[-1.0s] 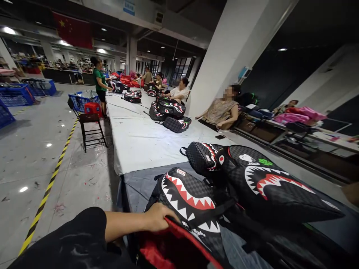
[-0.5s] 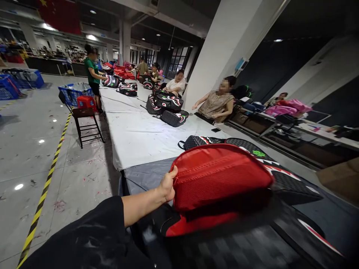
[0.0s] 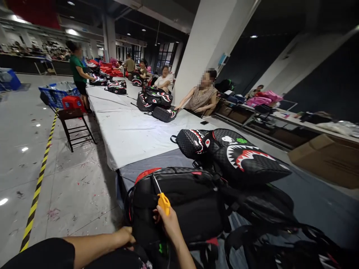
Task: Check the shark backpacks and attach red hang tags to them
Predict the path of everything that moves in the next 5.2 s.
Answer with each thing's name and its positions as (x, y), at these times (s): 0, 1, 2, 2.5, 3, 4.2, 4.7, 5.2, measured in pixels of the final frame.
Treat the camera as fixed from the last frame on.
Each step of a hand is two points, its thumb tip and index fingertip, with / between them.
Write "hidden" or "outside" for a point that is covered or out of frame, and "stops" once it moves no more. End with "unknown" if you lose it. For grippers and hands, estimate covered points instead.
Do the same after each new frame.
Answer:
black shark backpack with red lining: (177, 205) (174, 188) (168, 192) (169, 188) (170, 189) (170, 191) (172, 192) hidden
orange air blow gun with hose: (164, 203) (176, 212) (170, 193) (175, 190) (213, 206) (208, 204) (219, 248) outside
left hand: (143, 237)/(140, 239) (174, 187)/(178, 191) (138, 179)/(142, 185) (144, 176)/(148, 176) (164, 195)/(166, 182) (173, 209)/(175, 211) (177, 225)/(179, 211) unknown
right hand: (157, 205)/(157, 206) (181, 219)/(170, 217) (171, 190)/(175, 201) (173, 192)/(179, 207) (209, 210)/(215, 224) (209, 203)/(214, 215) (225, 241)/(230, 262) outside

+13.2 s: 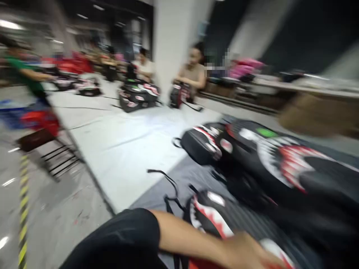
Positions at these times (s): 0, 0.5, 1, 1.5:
black shark backpack with red lining: (236, 232) (224, 236) (213, 240) outside

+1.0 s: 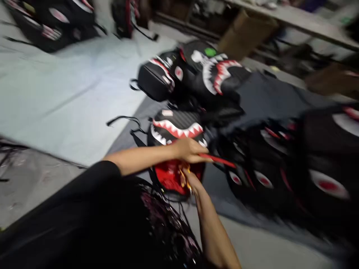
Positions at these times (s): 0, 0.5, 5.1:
black shark backpack with red lining: (177, 149) (193, 157) hidden
orange air blow gun with hose: (184, 176) (216, 190) hidden
left hand: (216, 165)/(198, 163) (214, 150)/(195, 148) unknown
right hand: (175, 165)/(172, 170) (214, 197)/(223, 197) unknown

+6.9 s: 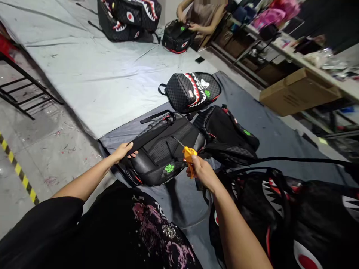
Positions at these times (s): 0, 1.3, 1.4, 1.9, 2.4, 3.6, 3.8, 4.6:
black shark backpack with red lining: (165, 149) (156, 150) (157, 151) (157, 151) (160, 153) (165, 154) (165, 152) (167, 148)
orange air blow gun with hose: (190, 156) (165, 142) (154, 161) (185, 169) (204, 204) (160, 191) (162, 194) (162, 201)
left hand: (134, 143)/(137, 147) (130, 140)/(134, 146) (133, 142)/(134, 141) (156, 163)/(156, 149) (157, 162)/(159, 166) (145, 146)/(153, 156) (147, 144)/(154, 155) (147, 140)/(154, 155)
right hand: (189, 154)/(186, 162) (158, 147)/(163, 158) (161, 149)/(165, 160) (189, 159)/(190, 170) (212, 194)/(214, 211) (159, 198)/(160, 198) (161, 198)/(162, 199) (160, 200)/(159, 203)

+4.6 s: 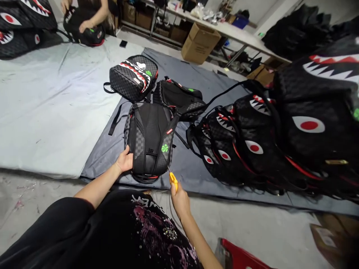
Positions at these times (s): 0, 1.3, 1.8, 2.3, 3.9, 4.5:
black shark backpack with red lining: (150, 140) hidden (168, 126) (163, 136) (171, 142) (163, 145)
orange air blow gun with hose: (173, 181) (162, 183) (167, 187) (171, 191) (184, 161) (176, 194)
right hand: (172, 182)/(172, 184) (156, 186)/(158, 191) unknown

